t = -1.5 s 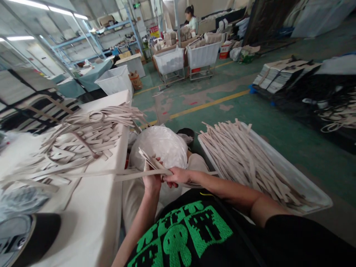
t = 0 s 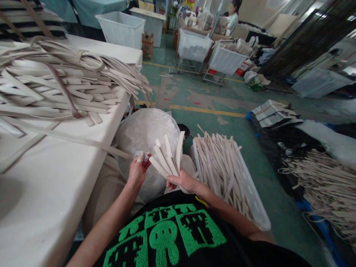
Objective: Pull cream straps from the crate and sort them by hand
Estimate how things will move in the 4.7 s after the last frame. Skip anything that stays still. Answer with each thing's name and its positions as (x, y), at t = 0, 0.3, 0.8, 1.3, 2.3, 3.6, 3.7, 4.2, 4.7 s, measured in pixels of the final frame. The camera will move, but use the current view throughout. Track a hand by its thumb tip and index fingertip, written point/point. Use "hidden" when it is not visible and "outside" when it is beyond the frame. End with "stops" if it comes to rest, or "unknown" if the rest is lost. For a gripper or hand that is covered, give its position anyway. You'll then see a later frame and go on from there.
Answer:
bunch of cream straps: (169, 162) (167, 163) (168, 161) (178, 157) (176, 148) (182, 147) (189, 144) (182, 156) (234, 154)
clear plastic sleeve: (140, 156) (141, 156) (144, 155) (137, 147) (147, 152) (155, 152) (151, 150) (146, 153) (174, 167)
left hand: (145, 151)/(145, 155) (146, 152)/(147, 155) (151, 155)/(153, 158) (154, 155)/(158, 155) (161, 155)/(167, 158) (166, 156)/(170, 158) (159, 150)/(163, 151) (164, 155)/(164, 155) (143, 147)/(154, 144)
right hand: (165, 179)/(168, 184) (162, 178)/(165, 184) (165, 174)/(164, 178) (170, 173)/(168, 170) (171, 165)/(170, 163) (169, 159)/(169, 158) (175, 155)/(172, 155) (168, 167)/(166, 167) (222, 172)/(215, 177)

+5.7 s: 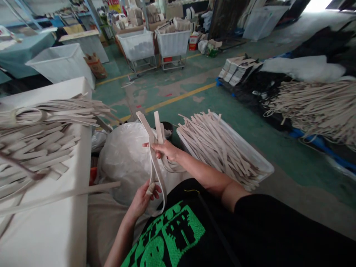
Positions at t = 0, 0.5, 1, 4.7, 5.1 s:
bunch of cream straps: (157, 142) (154, 155) (162, 149) hidden hidden
clear plastic sleeve: (160, 184) (152, 189) (148, 172) hidden hidden
left hand: (156, 183)/(160, 191) (154, 174)/(155, 180) (146, 186)/(144, 186) (188, 187)/(191, 186) (187, 185)/(188, 185)
right hand: (149, 145)/(145, 147) (147, 164)/(143, 167) (154, 151)/(151, 155) unknown

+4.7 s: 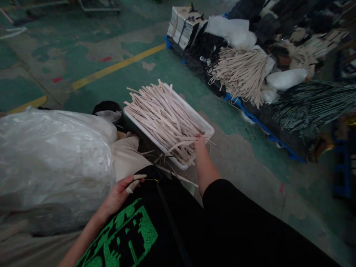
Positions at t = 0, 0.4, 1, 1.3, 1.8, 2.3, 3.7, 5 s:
bunch of cream straps: hidden hidden (97, 145) (31, 202) (13, 194) (81, 160) (97, 148) (24, 90)
clear plastic sleeve: hidden hidden hidden hidden hidden hidden (46, 205) (46, 171)
left hand: (139, 181)/(145, 176) (137, 179)/(142, 176) (65, 182)/(80, 164) (19, 216)/(43, 215) outside/(25, 224) outside (43, 205)/(52, 208) (57, 217)/(76, 213)

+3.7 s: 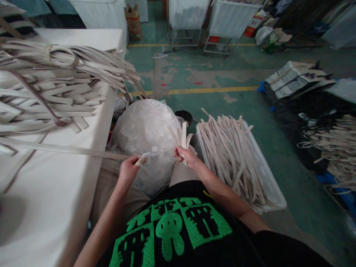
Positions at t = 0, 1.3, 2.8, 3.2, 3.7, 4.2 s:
bunch of cream straps: (184, 144) (189, 98) (182, 164) (185, 160) (186, 155) (179, 152)
clear plastic sleeve: (145, 158) (165, 142) (149, 156) (144, 150) (128, 144) (145, 147)
left hand: (145, 158)/(144, 162) (153, 171)/(155, 177) (155, 151)/(154, 155) (156, 153)/(154, 154) (157, 156)/(157, 155) (164, 159)/(166, 162)
right hand: (176, 147)/(174, 152) (177, 101)/(176, 105) (179, 177)/(178, 183) (178, 170)/(178, 181) (176, 166)/(179, 178) (173, 164)/(176, 174)

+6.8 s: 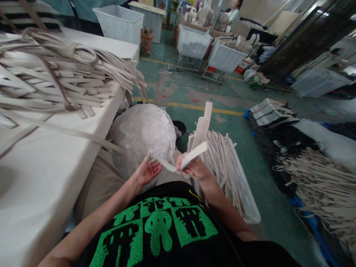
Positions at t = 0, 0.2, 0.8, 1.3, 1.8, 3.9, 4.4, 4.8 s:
bunch of cream straps: (195, 148) (199, 167) (175, 145) (183, 145) (180, 138) hidden hidden (239, 204)
clear plastic sleeve: (165, 164) (166, 177) (160, 176) (158, 167) (162, 160) hidden hidden hidden
left hand: (151, 154)/(159, 157) (144, 147)/(152, 146) (160, 164)/(159, 170) (161, 169)/(160, 174) (157, 177)/(161, 170) (153, 163)/(151, 162) (138, 155)/(141, 157) (155, 167)/(152, 169)
right hand: (181, 161)/(178, 168) (192, 182)/(191, 188) (165, 145)/(164, 154) (174, 142)/(173, 142) (170, 138)/(167, 135) unknown

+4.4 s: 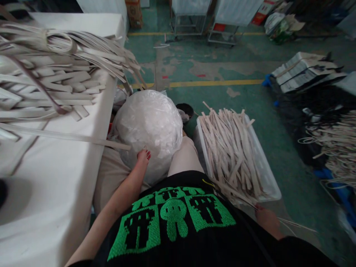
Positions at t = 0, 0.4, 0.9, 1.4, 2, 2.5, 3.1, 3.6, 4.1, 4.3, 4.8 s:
bunch of cream straps: hidden (258, 187) (190, 136) (148, 132) (170, 83) (175, 80) (168, 131) (164, 157) (164, 156) (171, 151) (172, 143)
clear plastic sleeve: hidden hidden (158, 150) (145, 146) (159, 126) (163, 128) (137, 148) (137, 148) (139, 147) (137, 146) (139, 138)
left hand: (146, 147)/(149, 149) (165, 156)/(162, 159) (160, 147)/(161, 147) (152, 153)/(152, 152) (155, 156)/(156, 157) (161, 168)/(159, 174) (139, 142)/(141, 146) (138, 143)/(141, 145) (147, 145)/(148, 149) (148, 144)/(149, 146) (158, 149)/(164, 149)

